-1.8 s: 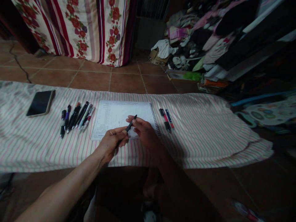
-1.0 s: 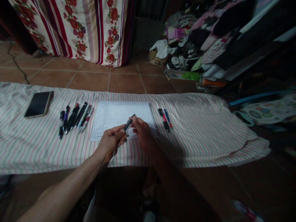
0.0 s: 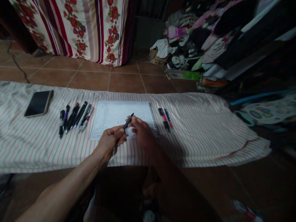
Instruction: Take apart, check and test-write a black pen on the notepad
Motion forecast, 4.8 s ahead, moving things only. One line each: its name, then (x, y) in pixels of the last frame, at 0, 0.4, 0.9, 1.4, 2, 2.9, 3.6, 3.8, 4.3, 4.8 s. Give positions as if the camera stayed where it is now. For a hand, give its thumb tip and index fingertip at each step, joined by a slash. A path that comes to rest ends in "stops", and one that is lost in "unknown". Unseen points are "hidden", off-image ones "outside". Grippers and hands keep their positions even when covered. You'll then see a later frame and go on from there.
right hand: (132, 117)/(127, 120) (129, 121)/(129, 121) (126, 120)/(130, 124) (129, 120)/(127, 120) (126, 119)/(130, 126) (128, 120)/(131, 125) (128, 118)/(132, 125) stops

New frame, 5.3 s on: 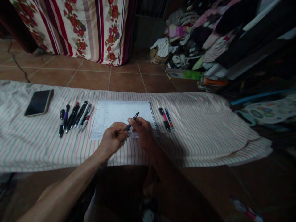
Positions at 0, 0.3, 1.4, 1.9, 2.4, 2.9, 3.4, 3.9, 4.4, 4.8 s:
right hand: (129, 119)/(132, 125) (127, 119)/(132, 125) (132, 117)/(134, 125) (134, 117)/(130, 115) (132, 117)/(131, 120) (131, 117)/(132, 122) (133, 118)/(130, 115) (135, 116)/(130, 117) (132, 118)/(129, 118) (131, 119)/(129, 119)

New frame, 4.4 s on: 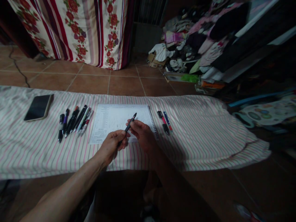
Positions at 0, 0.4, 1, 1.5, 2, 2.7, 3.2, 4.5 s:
left hand: (128, 132)/(129, 137) (129, 132)/(129, 136) (126, 132)/(127, 132) (129, 130)/(130, 127) (127, 130)/(127, 130) (128, 131)/(126, 129) (129, 129)/(127, 127) (128, 130)/(130, 133)
right hand: (131, 122)/(128, 122) (130, 123)/(128, 123) (130, 122)/(129, 123) (134, 122)/(132, 126) (131, 122)/(130, 126) (129, 123)/(129, 126) (130, 122)/(127, 125) (132, 122)/(128, 120)

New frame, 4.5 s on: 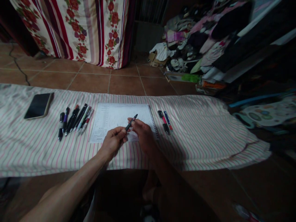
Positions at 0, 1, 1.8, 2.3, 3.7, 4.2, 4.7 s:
right hand: (132, 122)/(128, 119) (130, 122)/(130, 126) (131, 122)/(131, 124) (132, 122)/(129, 119) stops

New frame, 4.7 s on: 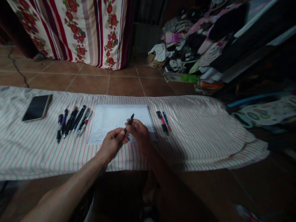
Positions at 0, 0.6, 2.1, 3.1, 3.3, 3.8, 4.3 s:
right hand: (128, 125)/(128, 122) (138, 120)/(134, 117) (138, 120)/(132, 118) (135, 120)/(133, 124) (138, 120)/(132, 118) (134, 121)/(131, 121) (136, 120)/(132, 122)

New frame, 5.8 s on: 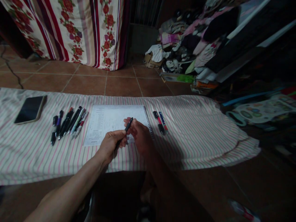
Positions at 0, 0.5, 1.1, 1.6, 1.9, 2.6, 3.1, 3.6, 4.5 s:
left hand: (127, 132)/(130, 136) (127, 135)/(129, 138) (125, 133)/(127, 138) (125, 132)/(126, 137) (124, 130)/(123, 139) (124, 130)/(125, 136) (126, 135)/(132, 132) (127, 136)/(130, 133) (128, 135)/(127, 132)
right hand: (134, 119)/(128, 119) (132, 122)/(129, 121) (132, 121)/(127, 120) (128, 123)/(125, 123) (127, 122)/(123, 122) (126, 122)/(121, 122) (132, 122)/(128, 120) stops

